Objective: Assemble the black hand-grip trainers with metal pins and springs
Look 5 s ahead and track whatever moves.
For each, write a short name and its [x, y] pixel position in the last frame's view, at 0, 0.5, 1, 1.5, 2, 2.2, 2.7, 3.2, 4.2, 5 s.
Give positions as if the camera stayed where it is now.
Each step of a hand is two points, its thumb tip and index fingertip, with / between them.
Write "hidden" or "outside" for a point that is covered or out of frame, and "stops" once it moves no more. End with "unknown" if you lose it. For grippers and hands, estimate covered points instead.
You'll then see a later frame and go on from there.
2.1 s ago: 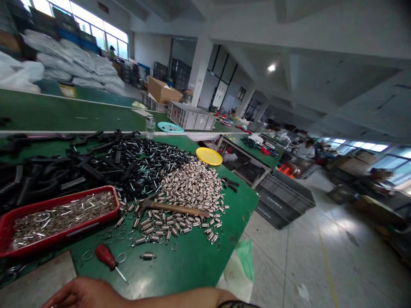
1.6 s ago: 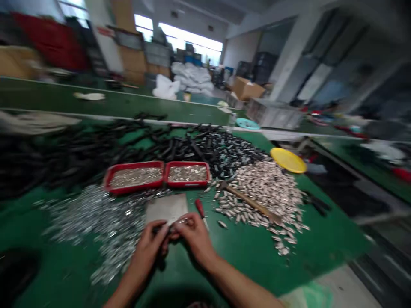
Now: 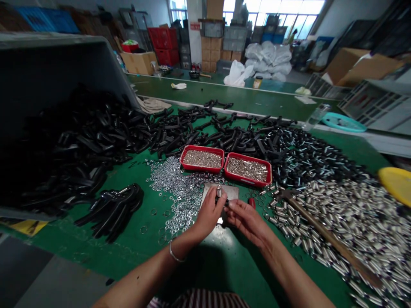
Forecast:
black grip handle with metal spring: [222, 204] [221, 207] [219, 206] [225, 213] [223, 212] [223, 210] [225, 208] [223, 210] [230, 197] [220, 197]
adjustment screw with black knob: hidden hidden hidden [248, 204] [239, 207] [237, 208] [234, 208] [231, 211] hidden hidden
left hand: [225, 194]/[225, 195] [223, 189]/[223, 192] [221, 189]/[222, 193] [225, 193]/[227, 198] [231, 195]/[231, 201] [230, 195]/[229, 199] [230, 196]/[227, 202] [228, 199]/[229, 201] [235, 196]/[232, 194] [236, 167]/[234, 168]
right hand: [231, 203]/[229, 206] [232, 209]/[227, 197] [283, 184]/[287, 183] [252, 210]/[252, 205] [242, 211]/[242, 209] [236, 212]/[237, 210] [233, 208]/[231, 215] [236, 206]/[230, 225] [238, 221]/[235, 223] unknown

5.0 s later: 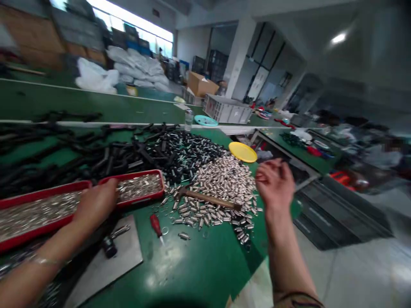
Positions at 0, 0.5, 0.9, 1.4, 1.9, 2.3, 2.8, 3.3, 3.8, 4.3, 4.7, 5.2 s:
black grip handle with metal spring: [109, 241] [113, 237] [117, 236] [120, 237] [113, 232] [121, 267] [156, 251] [151, 252] [134, 271] [139, 263] [138, 272] [116, 260]
black hooked grip handle: hidden hidden hidden hidden hidden hidden hidden [54, 286] [67, 290] [87, 264] [88, 287] [82, 250]
wooden-handled hammer: [209, 199] [218, 201] [211, 196] [163, 219] [155, 232] [174, 227] stops
left hand: [121, 191]/[121, 192] [98, 224]/[97, 228] [107, 225]/[105, 230] [121, 254]/[105, 220] [122, 240]/[83, 224] outside outside [89, 274]/[94, 248] [98, 250]/[119, 246] [117, 249]/[130, 243] [129, 280]/[122, 259] [111, 245]/[105, 234]
right hand: [284, 164]/[282, 169] [198, 197]/[200, 195] [192, 197]/[196, 196] [136, 229]/[143, 229] [122, 228]/[119, 236] [115, 243]/[114, 254] [145, 231]/[151, 236] [140, 228]/[140, 238] [121, 244]/[128, 248] [126, 242]/[133, 247] [111, 265]/[117, 271] [132, 207]/[131, 206]

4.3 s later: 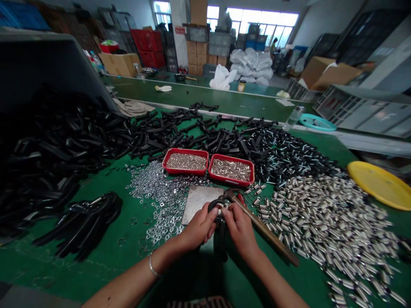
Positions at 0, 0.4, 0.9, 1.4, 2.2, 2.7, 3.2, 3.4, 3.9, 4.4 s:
black grip handle with metal spring: [221, 231] [217, 237] [204, 216] [201, 217] [201, 217] [201, 217] [202, 217] [202, 217] [207, 215] [205, 215]
black hooked grip handle: [211, 212] [206, 226] [203, 199] [197, 199] [197, 199] [189, 203] [198, 199] [201, 199] [200, 199] [197, 204]
wooden-handled hammer: [261, 226] [261, 226] [261, 226] [261, 226] hidden hidden [258, 216] [257, 215] [250, 212] [244, 218]
left hand: [217, 212]/[220, 212] [218, 240]/[213, 219] [208, 205]/[205, 195] [222, 167]/[222, 170] [203, 171]/[205, 172] [193, 195]/[192, 198] [201, 199]/[201, 202] [204, 199]/[204, 204] [203, 216]/[206, 203] [202, 217]/[201, 197]
right hand: [224, 211]/[225, 218] [215, 221]/[213, 227] [228, 186]/[226, 185] [232, 169]/[232, 169] [220, 191]/[219, 193] [213, 194]/[214, 197] [237, 206]/[239, 203] [243, 209]/[245, 207] [239, 208]/[237, 204] [233, 211]/[233, 208]

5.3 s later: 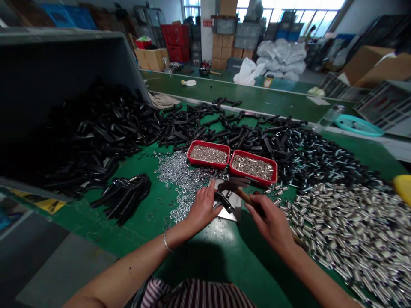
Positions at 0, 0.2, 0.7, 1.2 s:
black grip handle with metal spring: [224, 204] [225, 205] [215, 189] [216, 192]
black hooked grip handle: [218, 193] [218, 192] [223, 205] [225, 202]
wooden-handled hammer: [264, 212] [263, 216] [331, 237] [321, 236]
red-handled screwdriver: [259, 200] [259, 200] [259, 200] [263, 186]
left hand: [220, 204]/[216, 179] [221, 205]/[217, 181] [216, 194]/[218, 183] [221, 198]/[218, 190]
right hand: [248, 206]/[246, 202] [248, 210]/[247, 210] [295, 206]/[295, 202] [256, 190]/[260, 190]

